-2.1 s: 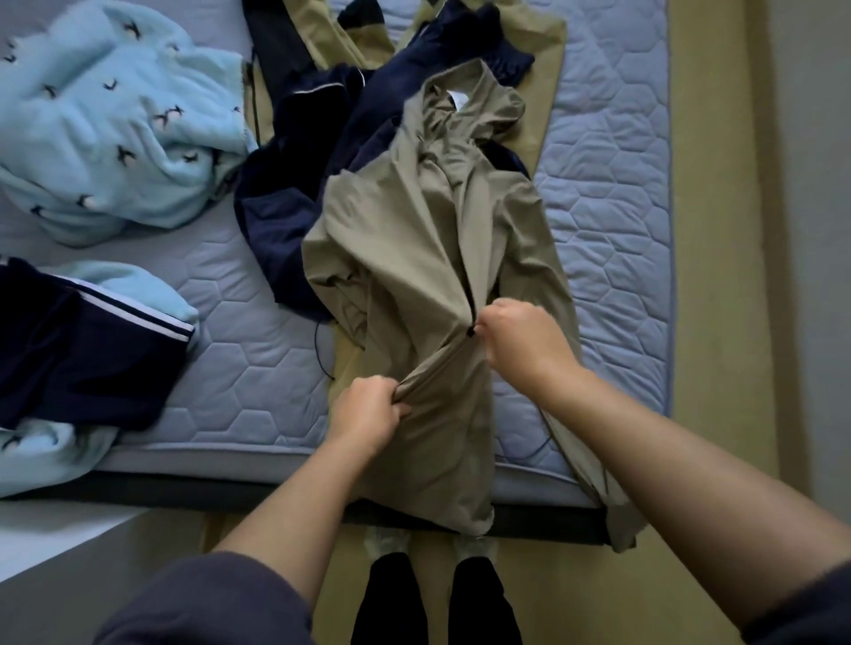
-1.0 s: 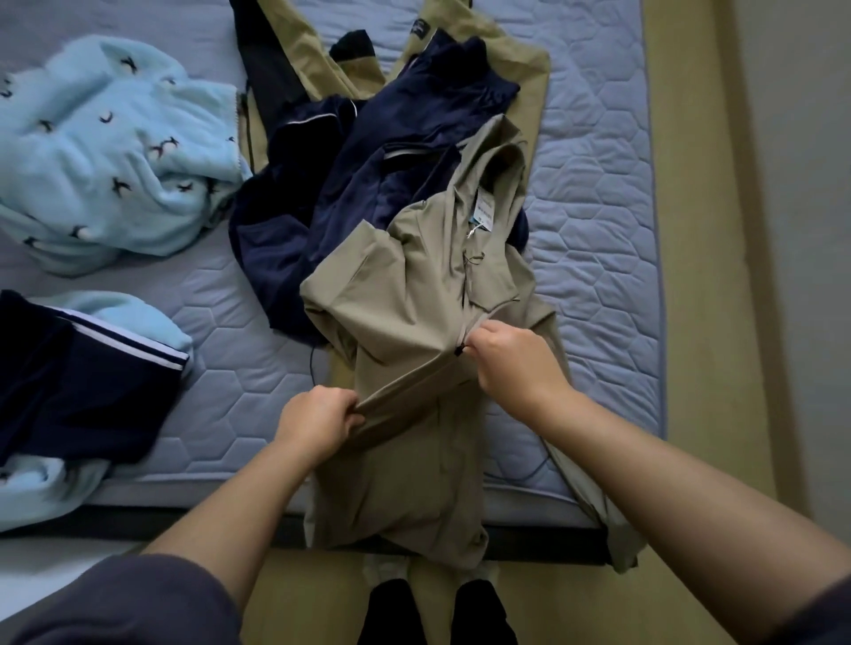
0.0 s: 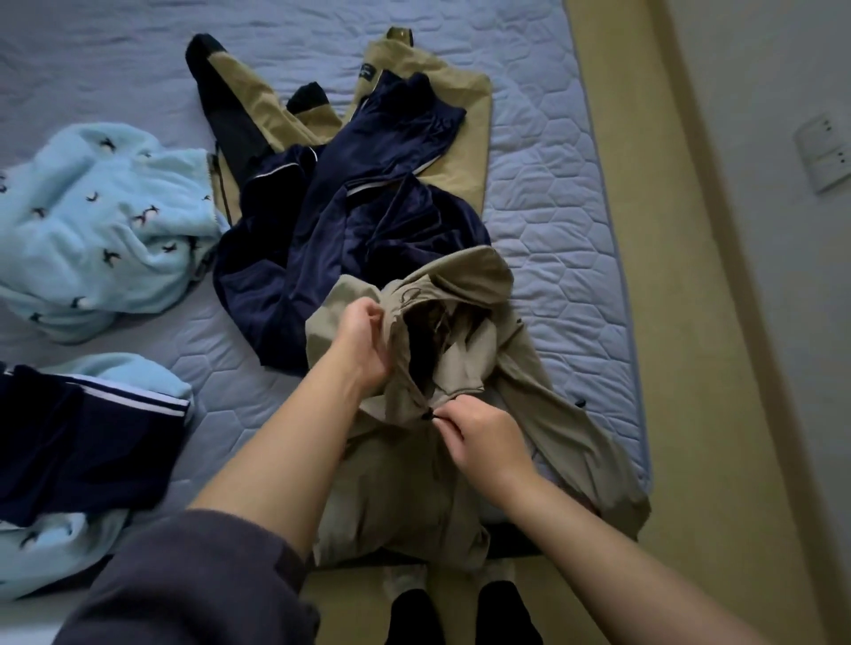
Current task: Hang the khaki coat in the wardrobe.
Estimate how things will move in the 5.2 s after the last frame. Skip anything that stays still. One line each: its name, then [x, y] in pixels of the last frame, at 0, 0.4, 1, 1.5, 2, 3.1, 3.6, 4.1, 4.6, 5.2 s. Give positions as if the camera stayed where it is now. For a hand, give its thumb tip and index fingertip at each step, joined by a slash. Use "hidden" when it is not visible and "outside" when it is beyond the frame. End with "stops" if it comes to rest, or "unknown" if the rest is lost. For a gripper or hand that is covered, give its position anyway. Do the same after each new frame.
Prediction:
khaki hooded zip coat: [419, 412] [398, 438] [364, 454] [366, 463] hidden hidden hidden hidden hidden hidden
left hand: [394, 308]/[412, 310] [396, 429]/[388, 340] [298, 404]/[325, 397] [240, 384]/[273, 371] unknown
right hand: [432, 422]/[434, 421] [417, 391]/[419, 395] [382, 398]/[383, 401] [468, 371]/[455, 361] unknown

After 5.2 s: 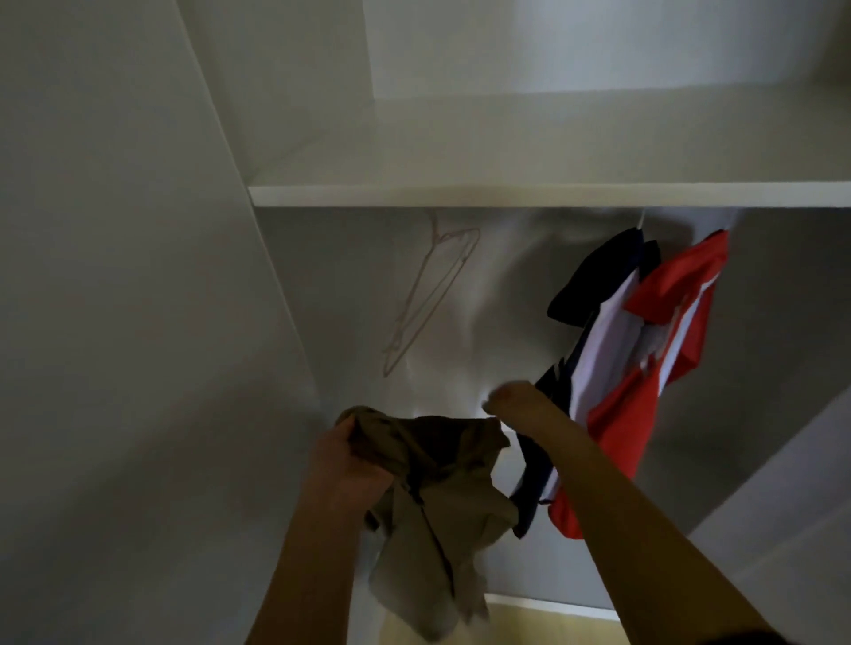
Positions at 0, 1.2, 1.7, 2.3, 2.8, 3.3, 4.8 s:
khaki hooded zip coat: [432, 512] [413, 498] [498, 601] outside outside outside outside
pink wire hanger: [433, 286] [493, 294] [601, 345] outside outside outside [834, 635]
left hand: [356, 417]/[399, 421] [371, 394]/[380, 389] unknown
right hand: [487, 403]/[491, 426] [499, 312]/[479, 301] [620, 392]/[611, 391] outside outside outside outside

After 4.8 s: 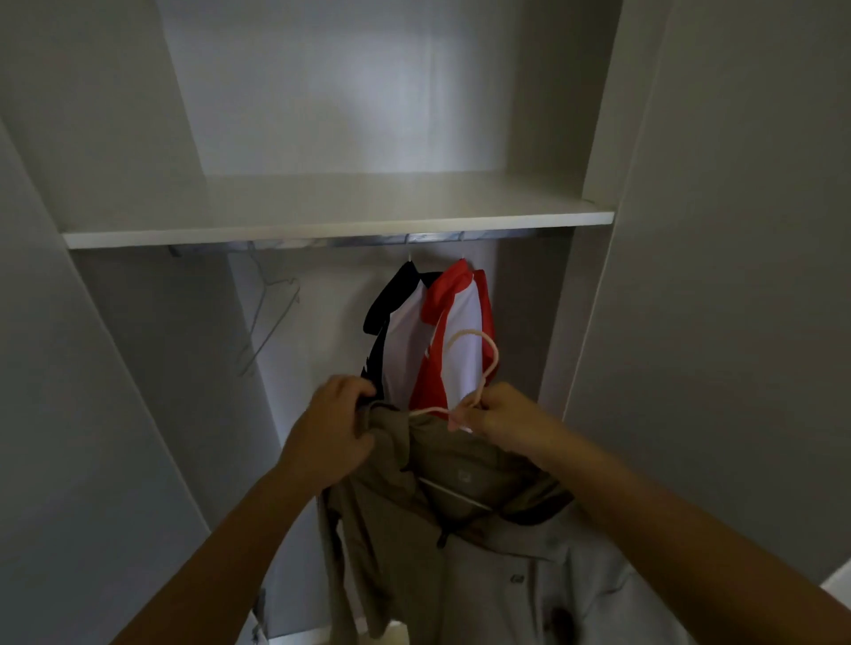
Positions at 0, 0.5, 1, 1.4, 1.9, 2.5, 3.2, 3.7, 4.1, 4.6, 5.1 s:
khaki hooded zip coat: [472, 552] [327, 427] [334, 369] [365, 352] [366, 343] [368, 351] [375, 362] [372, 359] [373, 366] [363, 362] [362, 343]
pink wire hanger: [459, 446] [338, 380] [371, 362] [373, 330] [366, 290] [364, 296] [363, 288] stops
left hand: [373, 427]/[375, 400] [332, 354]/[304, 363] [369, 332]/[346, 339] [364, 304]/[359, 318] [362, 272]/[355, 284] [342, 286]/[341, 291] [336, 291]/[336, 287] [334, 362]/[333, 364] [366, 383]/[360, 395] [356, 388]/[350, 400] [387, 307]/[380, 308]
right hand: [450, 411]/[444, 429] [373, 347]/[365, 334] [414, 345]/[424, 355] [383, 324]/[389, 337] [390, 306]/[393, 316] [396, 303]/[398, 302] [360, 367]/[355, 369] [368, 378]/[364, 382] [365, 374]/[364, 377] [365, 325]/[359, 334] [416, 338]/[418, 337]

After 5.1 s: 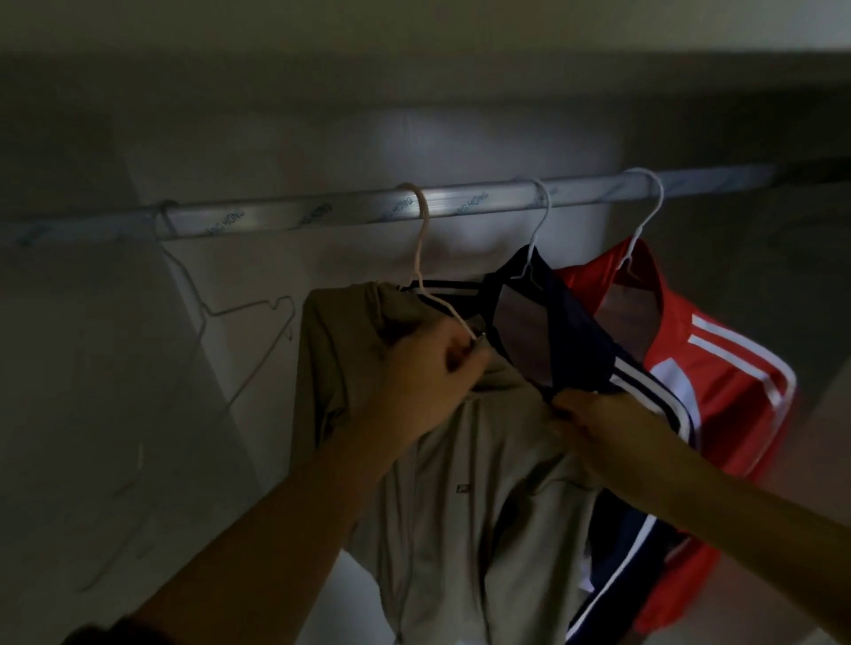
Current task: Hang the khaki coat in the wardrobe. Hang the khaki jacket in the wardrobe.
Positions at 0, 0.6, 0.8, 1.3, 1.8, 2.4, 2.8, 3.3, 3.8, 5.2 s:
khaki hooded zip coat: [459, 472] [482, 476] [490, 483] [502, 487] [480, 503] outside outside hidden hidden hidden
left hand: [485, 353]/[468, 355] [476, 350]/[480, 350] [488, 341]/[487, 354] [485, 338]/[477, 357] [502, 421]/[473, 379] unknown
right hand: [550, 418]/[546, 412] [543, 426]/[556, 447] [544, 451]/[546, 442] [577, 492]/[603, 513] [652, 584]/[653, 607] unknown

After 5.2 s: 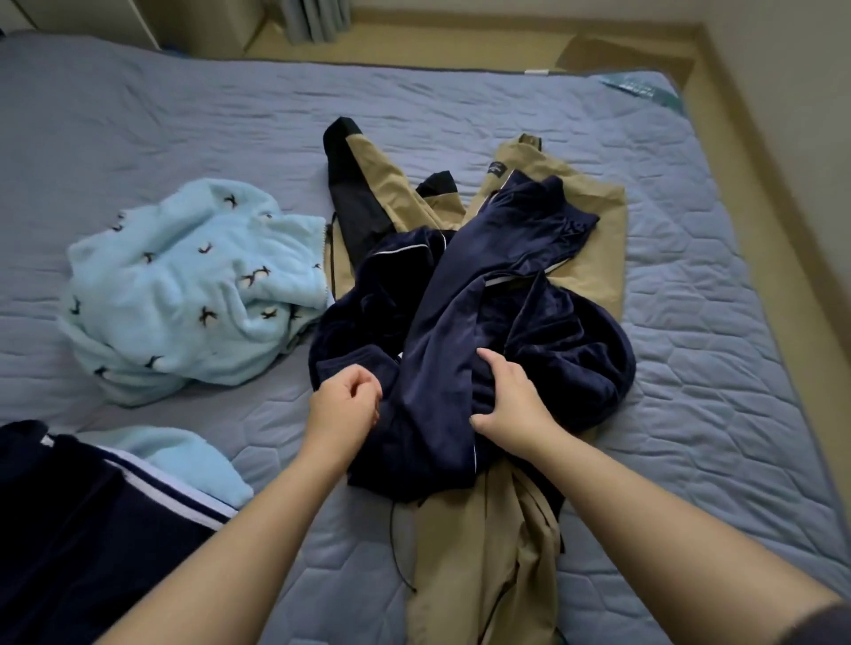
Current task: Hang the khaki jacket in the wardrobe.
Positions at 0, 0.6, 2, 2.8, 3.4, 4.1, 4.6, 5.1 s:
navy track pants: [452, 332] [456, 348] outside stops
navy velvet garment: [539, 346] [539, 346] [539, 346] [465, 376] [449, 336] [187, 207] stops
khaki and black jacket: [558, 266] [558, 266] [558, 266] [558, 266] [558, 266] [558, 266] [558, 266] [471, 342]
left hand: [367, 390]/[381, 402] [407, 407]/[403, 412] [218, 489]/[184, 435] [427, 416]/[427, 409] [373, 347]/[391, 335] [109, 362]/[108, 327] [400, 517]/[394, 504] [452, 467]/[439, 471]
right hand: [473, 416]/[478, 347] [469, 433]/[476, 366] [391, 453]/[375, 391] [558, 424]/[526, 349] [485, 341]/[474, 325] [305, 335]/[316, 305] [496, 515]/[492, 490] [538, 473]/[529, 471]

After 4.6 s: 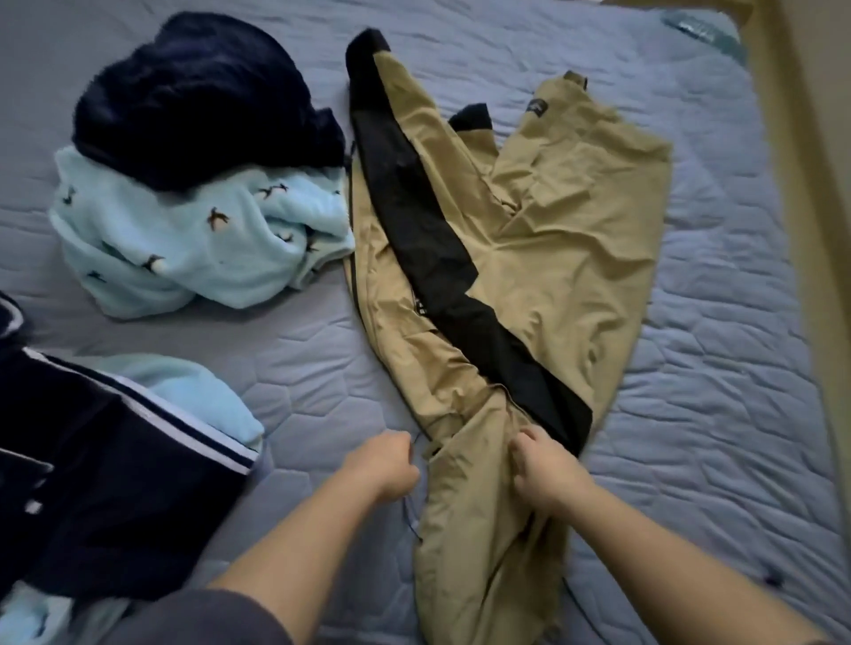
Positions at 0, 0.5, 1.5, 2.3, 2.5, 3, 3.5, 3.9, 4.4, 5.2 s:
left hand: [416, 462]/[408, 449] [472, 418]/[456, 421] unknown
right hand: [513, 467]/[508, 443] [562, 430]/[549, 427] unknown

